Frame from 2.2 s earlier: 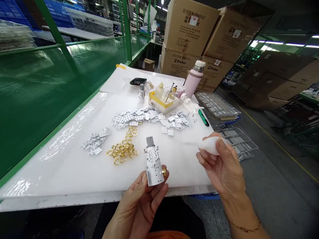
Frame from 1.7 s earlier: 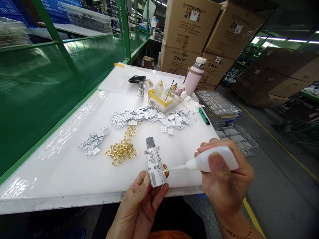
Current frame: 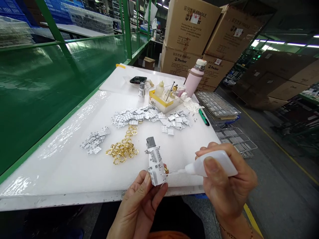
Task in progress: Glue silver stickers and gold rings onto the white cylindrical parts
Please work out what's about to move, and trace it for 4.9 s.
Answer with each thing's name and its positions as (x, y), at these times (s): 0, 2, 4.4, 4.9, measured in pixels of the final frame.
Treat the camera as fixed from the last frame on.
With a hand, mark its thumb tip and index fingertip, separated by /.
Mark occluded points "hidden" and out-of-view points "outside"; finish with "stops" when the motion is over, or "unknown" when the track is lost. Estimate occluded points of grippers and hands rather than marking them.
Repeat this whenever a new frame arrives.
white glue bottle: (213, 165) (201, 139) stops
crumpled white cloth: (191, 106) (191, 106) (225, 86) (193, 110)

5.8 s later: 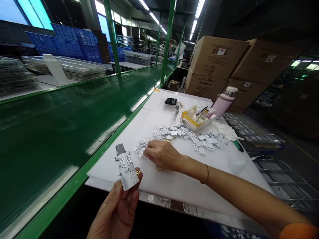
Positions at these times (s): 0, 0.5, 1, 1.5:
white cylindrical part with gray tip: (126, 168) (151, 155) (157, 155) (157, 156)
left hand: (128, 189)/(122, 165) (153, 167)/(151, 172) (160, 167)/(156, 172) (160, 167)/(156, 173)
right hand: (146, 153)/(148, 158) (175, 166)/(173, 169) (176, 165)/(174, 171) (174, 169)/(170, 172)

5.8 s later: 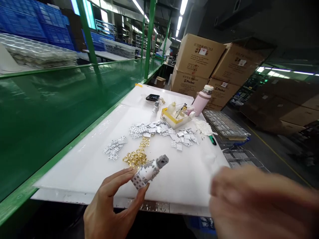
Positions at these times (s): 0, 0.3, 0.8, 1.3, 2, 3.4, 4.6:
white cylindrical part with gray tip: (149, 172) (164, 177) (166, 179) (159, 181) (153, 180) (158, 191) (158, 188)
silver sticker with square grid: (139, 183) (151, 189) (154, 191) (151, 200) (148, 193) (144, 203) (147, 200)
left hand: (138, 182)/(131, 173) (148, 189)/(145, 179) (151, 193)/(154, 180) (149, 195)/(151, 191) (146, 191)/(144, 185) (144, 204)/(140, 192) (150, 204)/(147, 193)

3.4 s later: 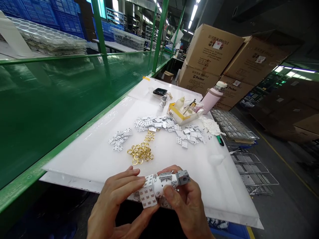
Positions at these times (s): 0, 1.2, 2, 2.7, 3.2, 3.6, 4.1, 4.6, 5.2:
white cylindrical part with gray tip: (163, 186) (162, 183) (160, 182) (156, 193) (149, 202) (153, 206) (153, 210) (150, 203) (164, 196)
silver sticker with square grid: (148, 197) (150, 194) (150, 187) (154, 200) (157, 201) (163, 204) (163, 208) (156, 202) (147, 210)
left hand: (147, 197)/(145, 185) (154, 197)/(151, 187) (150, 193)/(147, 176) (155, 204)/(149, 189) (153, 206)/(146, 196) (157, 202)/(153, 200) (157, 204)/(153, 204) (150, 202)/(145, 200) (147, 210)/(142, 200)
right hand: (166, 185)/(160, 180) (165, 178)/(164, 173) (169, 172)/(163, 174) (168, 185)/(160, 180) unknown

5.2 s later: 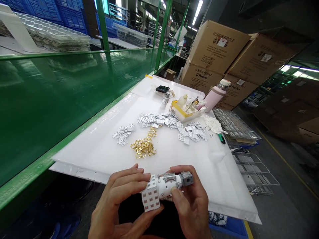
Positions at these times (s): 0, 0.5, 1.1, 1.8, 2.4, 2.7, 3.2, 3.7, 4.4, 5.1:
white cylindrical part with gray tip: (166, 186) (163, 185) (165, 176) (156, 187) (153, 203) (146, 213) (140, 201) (134, 184) (133, 189) (134, 202)
silver sticker with square grid: (151, 198) (149, 202) (159, 193) (160, 207) (161, 229) (160, 231) (158, 211) (149, 187) (152, 191) (157, 198)
left hand: (150, 199)/(146, 187) (150, 200)/(146, 192) (158, 206)/(151, 190) (149, 199)/(150, 188) (148, 232)/(163, 179) outside/(167, 210) (160, 222)/(160, 196) (147, 190)/(148, 176) (154, 194)/(150, 180) (161, 198)/(154, 187)
right hand: (171, 183)/(172, 174) (166, 185)/(166, 170) (159, 192)/(155, 178) (155, 211)/(151, 198) outside/(147, 214) outside/(150, 228) (163, 204)/(152, 201) (164, 195)/(160, 195) (167, 208)/(165, 199) (165, 211)/(162, 204)

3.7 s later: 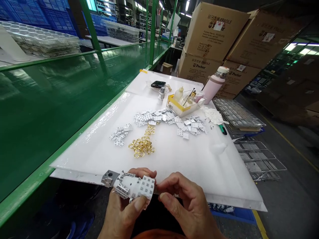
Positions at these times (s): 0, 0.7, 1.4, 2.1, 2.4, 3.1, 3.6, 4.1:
white cylindrical part with gray tip: (130, 186) (129, 192) (128, 207) (132, 208) (126, 212) (111, 190) (132, 186) (157, 217)
silver sticker with square grid: (146, 188) (149, 191) (152, 199) (152, 190) (149, 193) (131, 188) (143, 193) (167, 238)
left hand: (143, 192)/(145, 176) (151, 195)/(147, 180) (157, 198)/(149, 188) (148, 193)/(146, 186) (147, 191)/(146, 185) (132, 191)/(129, 174) (140, 194)/(147, 178) outside/(178, 227)
right hand: (161, 195)/(158, 195) (165, 208)/(161, 200) (162, 211)/(156, 206) (168, 203)/(161, 198) (170, 202)/(161, 198) (210, 173)/(206, 167) (190, 174)/(184, 173) (153, 177)/(143, 172)

